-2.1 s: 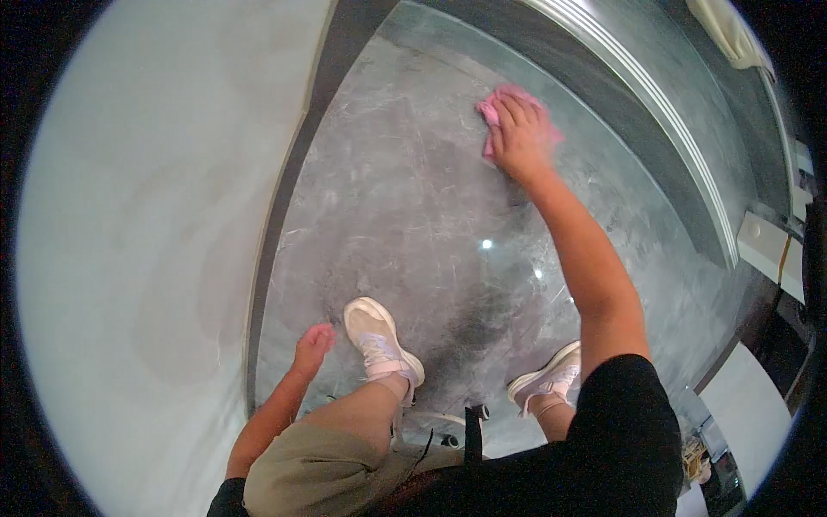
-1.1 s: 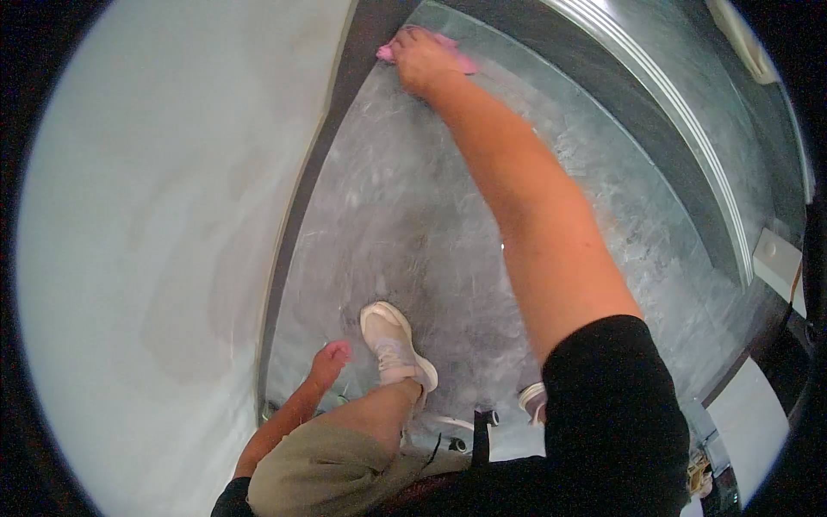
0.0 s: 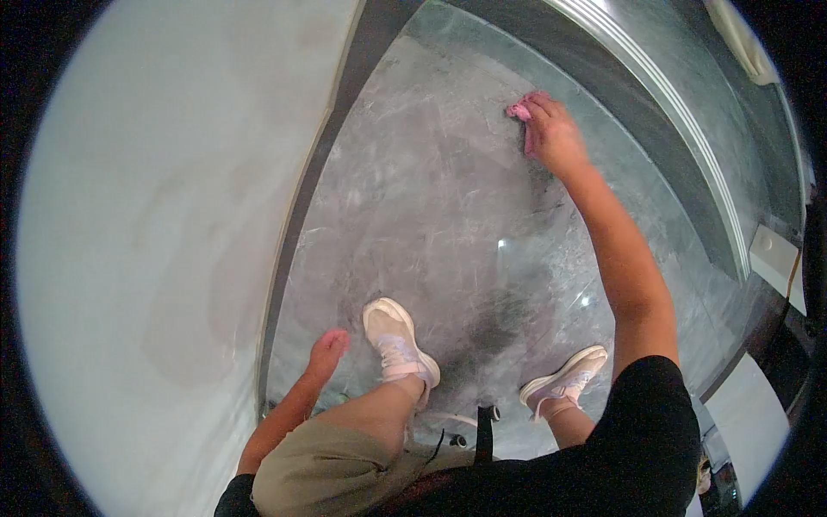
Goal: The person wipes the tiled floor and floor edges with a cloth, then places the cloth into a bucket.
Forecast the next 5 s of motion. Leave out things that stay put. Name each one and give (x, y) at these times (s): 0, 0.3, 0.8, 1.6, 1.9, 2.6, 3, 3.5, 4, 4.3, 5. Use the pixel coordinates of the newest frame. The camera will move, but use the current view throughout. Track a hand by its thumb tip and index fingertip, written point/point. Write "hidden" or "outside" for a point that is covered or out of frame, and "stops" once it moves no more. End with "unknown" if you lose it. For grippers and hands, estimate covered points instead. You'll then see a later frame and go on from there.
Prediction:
pink cloth: (530, 120) (442, 55) (572, 104) (421, 45) (480, 74) (506, 87) (491, 116) (536, 119) (462, 37) (437, 67) (575, 127)
left hand: (343, 338)/(346, 335) (349, 349)/(353, 345) (349, 344)/(352, 342) (348, 341)/(351, 338) (346, 338)/(351, 334) (351, 335)/(356, 331) (352, 343)/(356, 340) (347, 335)/(350, 331) (349, 347)/(352, 345) (356, 343)/(358, 341) (349, 355)/(353, 355)
right hand: (528, 127)/(515, 108) (422, 59)/(407, 42) (566, 107)/(561, 87) (417, 51)/(405, 38) (479, 81)/(465, 64) (496, 90)/(485, 74) (476, 124)/(459, 102) (528, 127)/(514, 108) (431, 41)/(433, 26) (411, 86)/(410, 60) (551, 117)/(552, 103)

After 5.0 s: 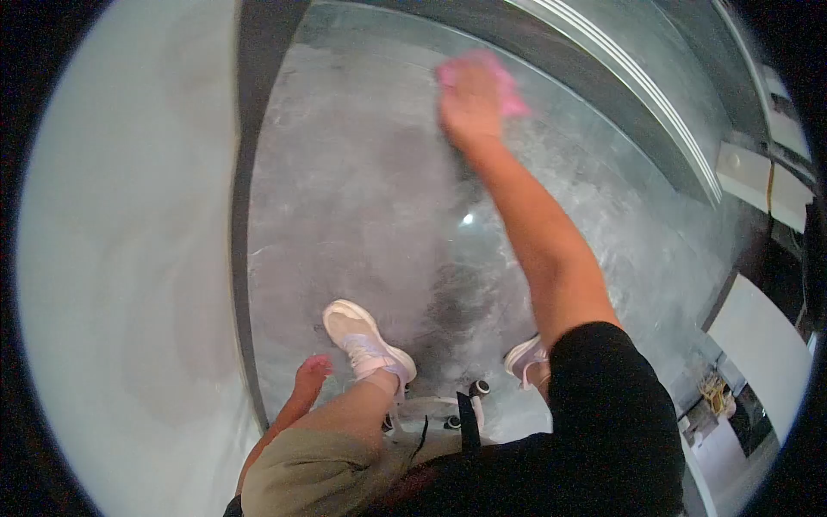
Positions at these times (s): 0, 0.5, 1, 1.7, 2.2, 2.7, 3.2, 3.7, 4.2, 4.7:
pink cloth: (481, 85) (597, 142) (484, 96) (486, 103) (475, 92) (575, 157) (320, 169) (584, 152) (327, 153) (460, 182)
left hand: (324, 363)/(329, 361) (317, 356)/(321, 354) (323, 349)/(327, 349) (320, 350)/(323, 347) (323, 359)/(328, 356) (315, 350)/(318, 347) (320, 351)/(323, 352) (313, 356)/(318, 354) (317, 355)/(320, 352) (321, 354)/(325, 351)
right hand: (450, 82)/(451, 68) (581, 131)/(593, 119) (462, 104)/(454, 81) (468, 110)/(458, 87) (446, 92)/(431, 82) (567, 153)/(562, 136) (305, 192)/(296, 178) (569, 150)/(573, 130) (314, 175)/(299, 165) (445, 196)/(442, 173)

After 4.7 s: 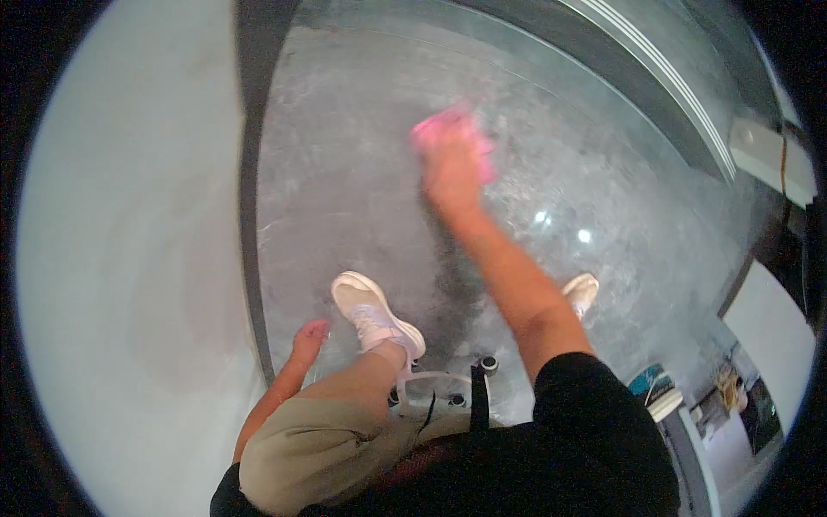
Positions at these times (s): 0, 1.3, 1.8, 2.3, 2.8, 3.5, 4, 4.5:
pink cloth: (452, 142) (616, 163) (532, 280) (503, 253) (524, 265) (565, 141) (540, 230) (555, 162)
left hand: (321, 327)/(325, 324) (312, 281)/(314, 280) (350, 298)/(359, 285) (314, 235)/(319, 212) (392, 181)/(400, 169) (391, 174)/(399, 167) (385, 185)/(392, 177) (387, 185)/(396, 180)
right hand: (437, 157)/(432, 134) (619, 164)/(615, 158) (561, 278)/(546, 259) (520, 251)/(513, 237) (531, 257)/(536, 257) (583, 123)/(589, 125) (554, 208)/(555, 211) (578, 149)/(576, 149)

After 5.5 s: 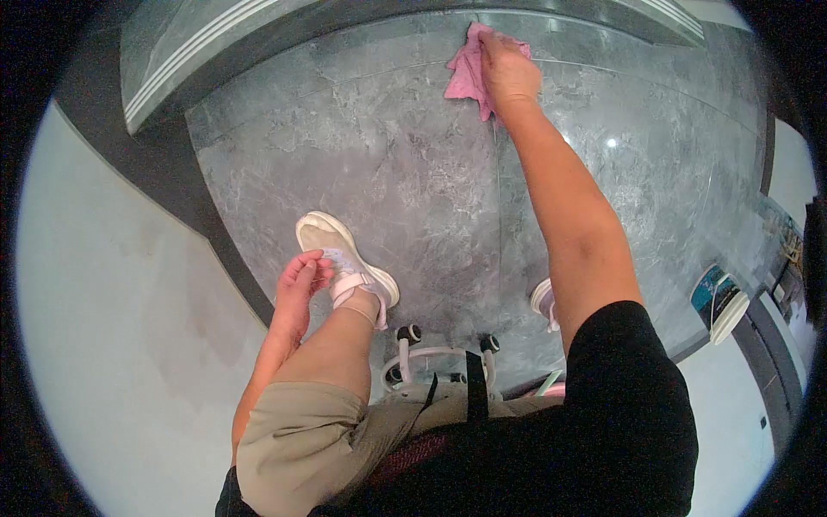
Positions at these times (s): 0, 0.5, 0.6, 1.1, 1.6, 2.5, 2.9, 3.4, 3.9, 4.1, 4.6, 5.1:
pink cloth: (481, 69) (484, 98) (485, 88) (487, 106) (497, 172) (431, 91) (517, 80) (589, 90) (361, 110) (472, 82) (364, 99) (451, 85)
left hand: (311, 260)/(320, 254) (314, 256)/(323, 248) (314, 259)/(324, 251) (316, 258)/(325, 251) (316, 257)/(326, 250) (311, 252)/(321, 244) (307, 262)/(319, 256) (311, 260)/(322, 256) (315, 252)/(325, 244) (312, 253)/(324, 245) (316, 232)/(328, 225) (404, 144)/(408, 117)
right hand: (485, 49)/(483, 38) (491, 75)/(487, 63) (490, 53)/(486, 42) (491, 70)/(490, 60) (498, 153)/(494, 142) (405, 84)/(404, 78) (484, 72)/(490, 68) (564, 69)/(568, 70) (343, 103)/(338, 97) (448, 75)/(443, 63) (343, 100)/(341, 98) (496, 99)/(482, 81)

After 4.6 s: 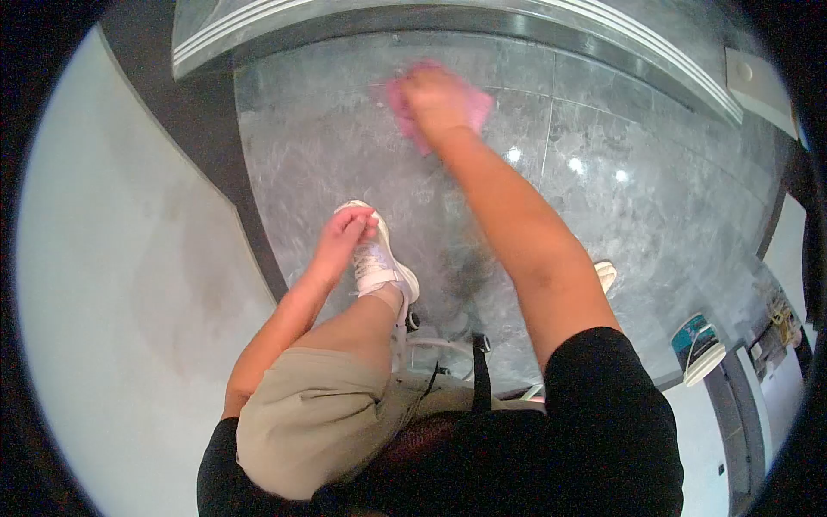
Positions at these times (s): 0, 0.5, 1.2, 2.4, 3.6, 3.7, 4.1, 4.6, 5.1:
pink cloth: (435, 105) (524, 117) (342, 100) (333, 113) (333, 113) (333, 113) (333, 113) (333, 113) (321, 115)
left hand: (363, 222)/(373, 217) (469, 159)/(479, 136) (320, 110)/(313, 105) (252, 132)/(340, 91) (529, 240)/(637, 293) (516, 271)/(630, 296) (494, 358)/(622, 303) (487, 167)/(577, 210) (359, 112)/(337, 89)
right hand: (414, 100)/(411, 96) (562, 143)/(554, 122) (539, 399)/(546, 371) (541, 398)/(548, 369) (570, 363)/(578, 350) (566, 362)/(573, 351) (563, 354)/(560, 355) (613, 360)/(596, 364) (626, 374)/(612, 384)

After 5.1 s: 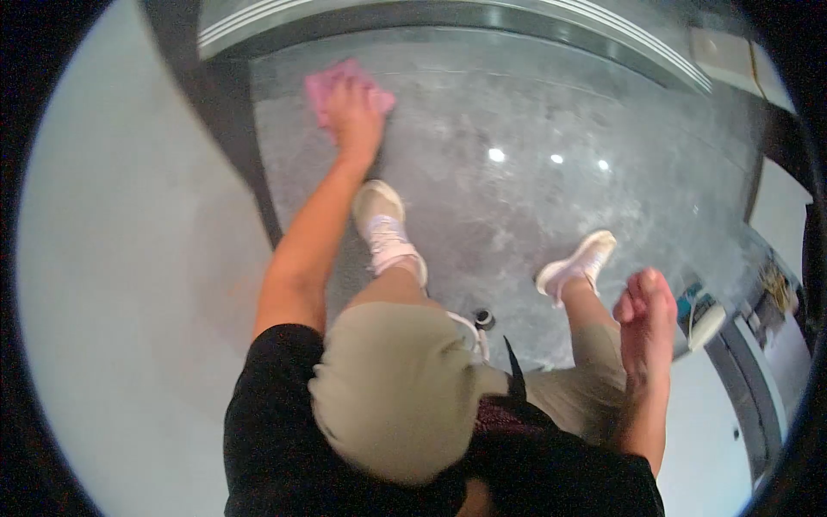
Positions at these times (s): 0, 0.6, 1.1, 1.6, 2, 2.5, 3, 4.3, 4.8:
pink cloth: (346, 96) (291, 90) (366, 60) (488, 77) (569, 35) (649, 107) (742, 416) (725, 140) (739, 155)
left hand: (377, 96)/(356, 76) (321, 63)/(285, 64) (400, 78)/(375, 48) (497, 113)/(495, 79) (433, 65)/(403, 36) (552, 110)/(565, 81) (430, 166)/(428, 146) (554, 101)/(559, 77) (625, 104)/(629, 92)
right hand: (650, 273)/(640, 288) (654, 278)/(651, 291) (670, 281)/(665, 298) (693, 315)/(680, 329) (727, 324)/(714, 337) (762, 357)/(750, 359) (747, 405)/(746, 405) (715, 310)/(714, 317) (724, 307)/(723, 313)

